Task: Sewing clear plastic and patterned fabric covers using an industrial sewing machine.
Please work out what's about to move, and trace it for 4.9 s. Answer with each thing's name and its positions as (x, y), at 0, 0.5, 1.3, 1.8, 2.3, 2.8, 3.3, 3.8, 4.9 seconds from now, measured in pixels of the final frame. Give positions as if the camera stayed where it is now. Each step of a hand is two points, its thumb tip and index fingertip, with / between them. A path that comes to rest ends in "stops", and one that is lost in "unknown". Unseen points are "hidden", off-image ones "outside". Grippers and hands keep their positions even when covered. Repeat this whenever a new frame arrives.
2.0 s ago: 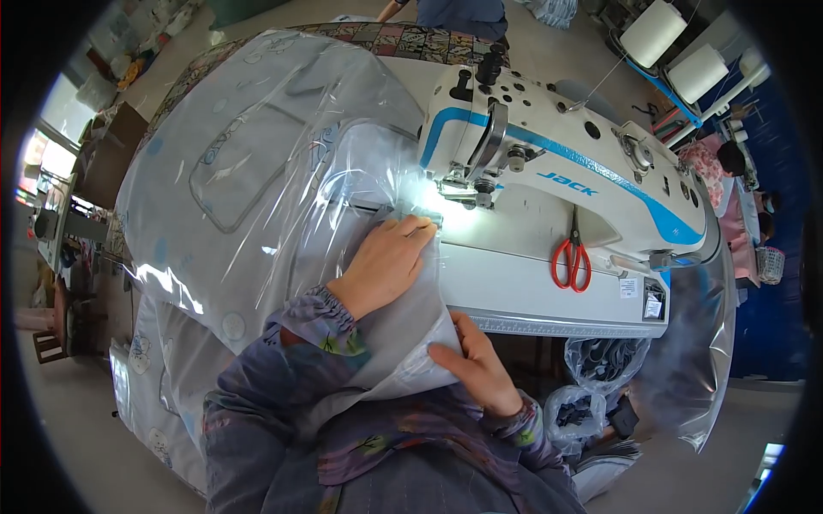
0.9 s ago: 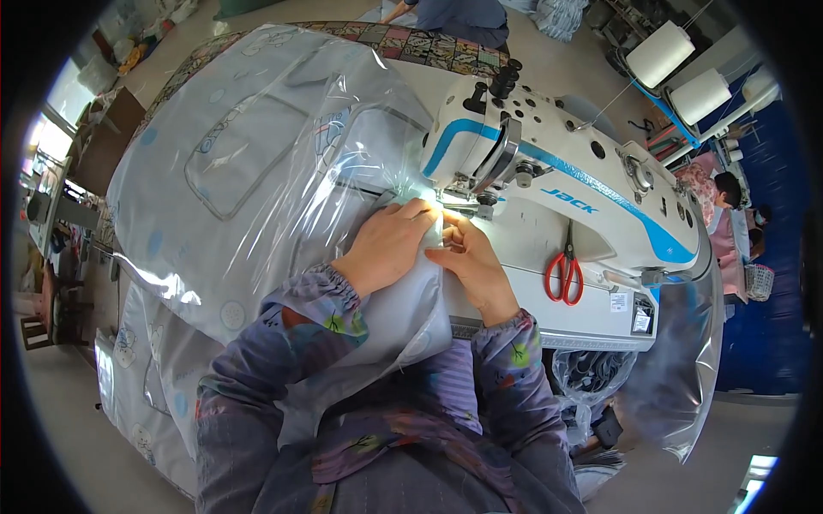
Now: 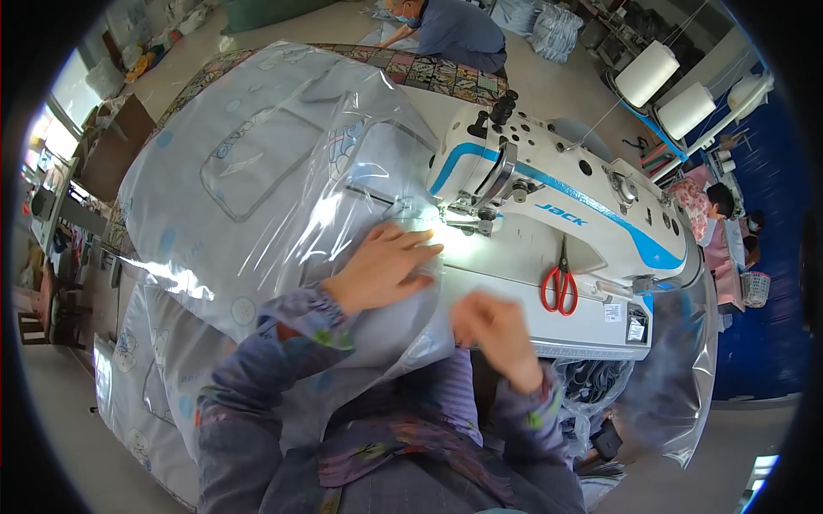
gray patterned fabric cover with clear plastic panel: (302, 212) (291, 253) (326, 298) (327, 277) (331, 262) (328, 255) (321, 271) (319, 283) (307, 294)
red-handled scissors: (559, 279) (559, 279) (559, 279) (559, 279) (561, 278) (552, 287) (500, 298) (473, 290) (352, 291)
left hand: (415, 275)/(432, 248) (245, 323)/(245, 322) (215, 345)/(210, 348) (305, 332)/(304, 317) (404, 304)/(415, 281) (351, 269)/(354, 245) (422, 304)/(436, 304) (430, 304)/(444, 308) (452, 331)/(471, 336)
right hand: (456, 315)/(452, 322) (342, 407)/(336, 385) (567, 369)/(562, 361) (532, 331)/(535, 317) (560, 294)/(567, 281) (551, 303)/(557, 273) (507, 316)/(484, 305) (485, 311)/(463, 301) (355, 314)/(350, 299)

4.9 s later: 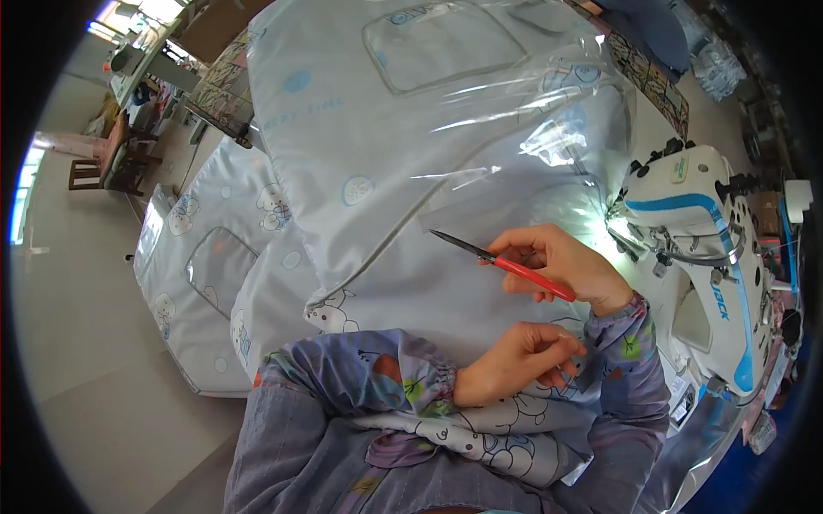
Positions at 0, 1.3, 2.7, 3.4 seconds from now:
gray patterned fabric cover with clear plastic panel: (424, 225) (468, 189) stops
red-handled scissors: (508, 266) (656, 328) stops
left hand: (571, 344)/(580, 355) (556, 409)/(542, 401) (253, 437)/(276, 433) outside
right hand: (496, 290)/(487, 263) (650, 338)/(665, 316) (633, 397)/(634, 394) (628, 447)/(634, 439)

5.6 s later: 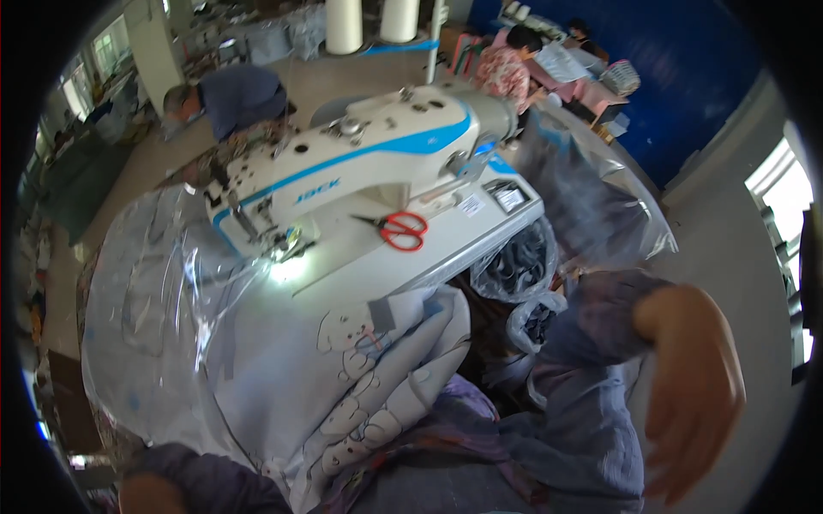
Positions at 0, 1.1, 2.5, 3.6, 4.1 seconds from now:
gray patterned fabric cover with clear plastic panel: (251, 341) (240, 335) (252, 361) (227, 350) (226, 342)
right hand: (690, 471)/(666, 486) (339, 322)/(326, 299) (319, 304)/(304, 300) (308, 298)/(291, 282) (313, 299)/(291, 286)

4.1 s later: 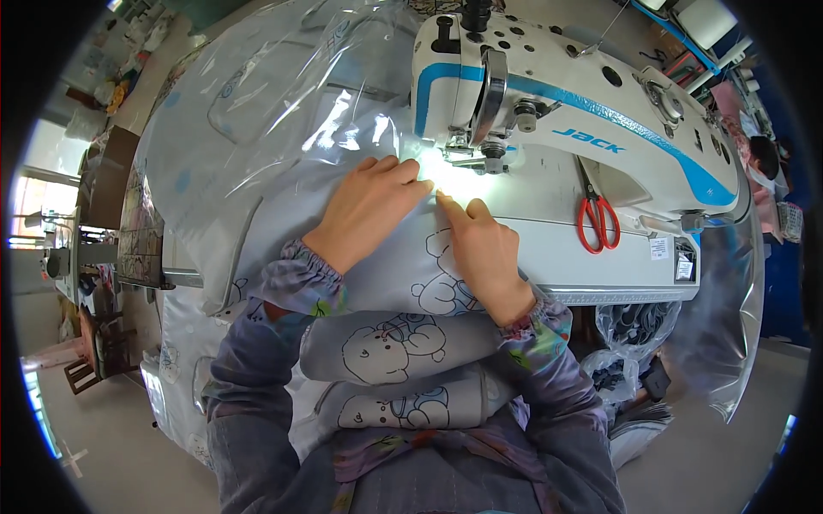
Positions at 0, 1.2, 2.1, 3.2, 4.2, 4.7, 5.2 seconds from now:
gray patterned fabric cover with clear plastic panel: (321, 206) (323, 214) (326, 219) (306, 220) (303, 211) (299, 208) (300, 215)
left hand: (405, 201)/(422, 188) (433, 198)/(434, 192) (434, 208)/(440, 195) (276, 287)/(297, 295) (354, 291)/(368, 238) (366, 259)/(380, 227) (417, 258)/(422, 234)
right hand: (460, 223)/(443, 194) (475, 224)/(465, 204) (466, 234)/(462, 200) (360, 302)/(336, 300) (454, 232)/(451, 216) (404, 309)/(399, 286) (422, 335)/(421, 277)

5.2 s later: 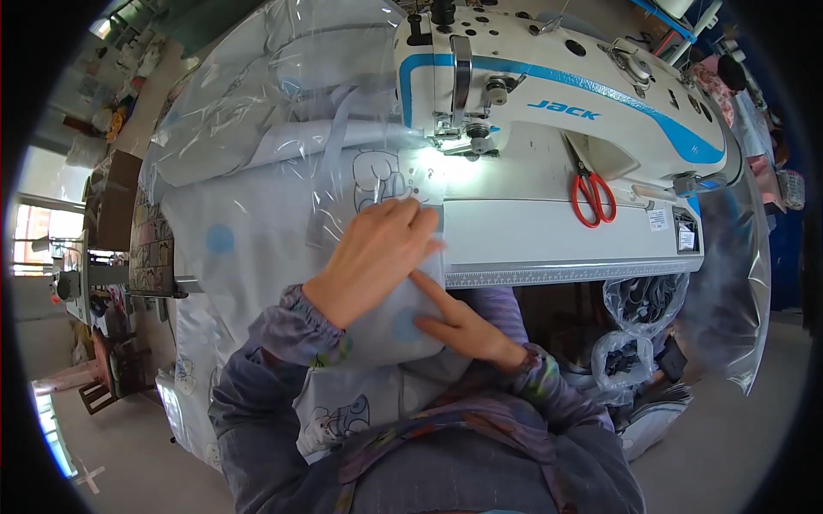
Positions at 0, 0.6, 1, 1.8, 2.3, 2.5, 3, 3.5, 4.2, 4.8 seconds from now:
gray patterned fabric cover with clear plastic panel: (302, 212) (320, 228) (314, 207) (327, 206) (352, 210) (331, 202) (320, 207) (317, 195) (319, 224) (308, 196)
left hand: (416, 244)/(419, 220) (437, 234)/(434, 210) (432, 205)/(432, 192) (259, 313)/(245, 302) (244, 181)/(231, 177) (212, 187)/(189, 178) (379, 214)/(388, 201) (428, 219)/(432, 204) (236, 290)/(235, 287) (356, 156)/(362, 136)
right hand: (428, 322)/(424, 266) (464, 308)/(449, 257) (448, 257)/(434, 215) (488, 322)/(476, 305) (564, 231)/(567, 212) (527, 294)/(536, 267) (451, 230)/(442, 202) (460, 230)/(450, 213) (459, 193)/(439, 174) (444, 210)/(437, 175)

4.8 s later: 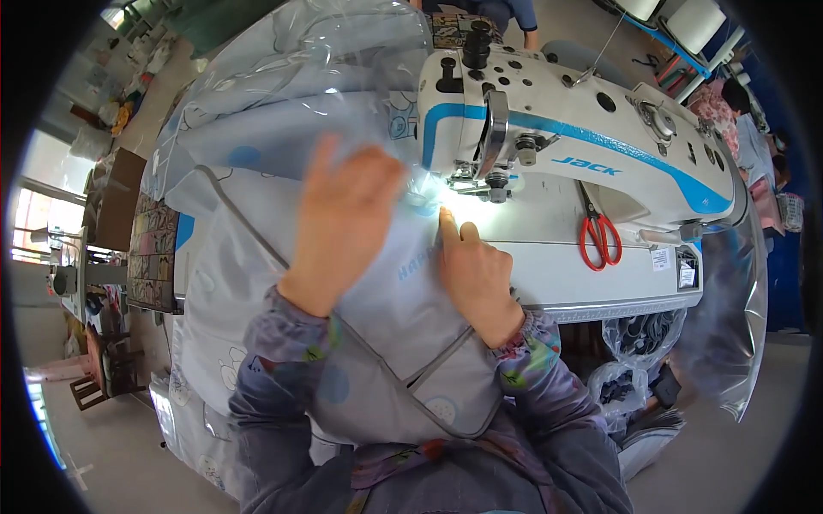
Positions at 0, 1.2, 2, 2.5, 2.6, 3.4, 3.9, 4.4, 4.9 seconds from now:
gray patterned fabric cover with clear plastic panel: (315, 225) (316, 246) (308, 238) (302, 242) (302, 244) (300, 228) (265, 230) (274, 238) (286, 236)
left hand: (369, 193)/(376, 173) (436, 222)/(438, 214) (446, 227)/(444, 219) (421, 225)/(421, 216) (434, 236)/(434, 222) (283, 141)/(299, 124) (368, 352)/(365, 324) (412, 282)/(422, 247) (426, 280)/(432, 244)
right hand: (452, 246)/(447, 211) (451, 319)/(448, 257) (410, 292)/(408, 244) (389, 297)/(388, 254) (378, 281)/(382, 242) (319, 238)/(330, 182) (339, 238)/(328, 196) (441, 352)/(446, 315) (403, 337)/(420, 289)

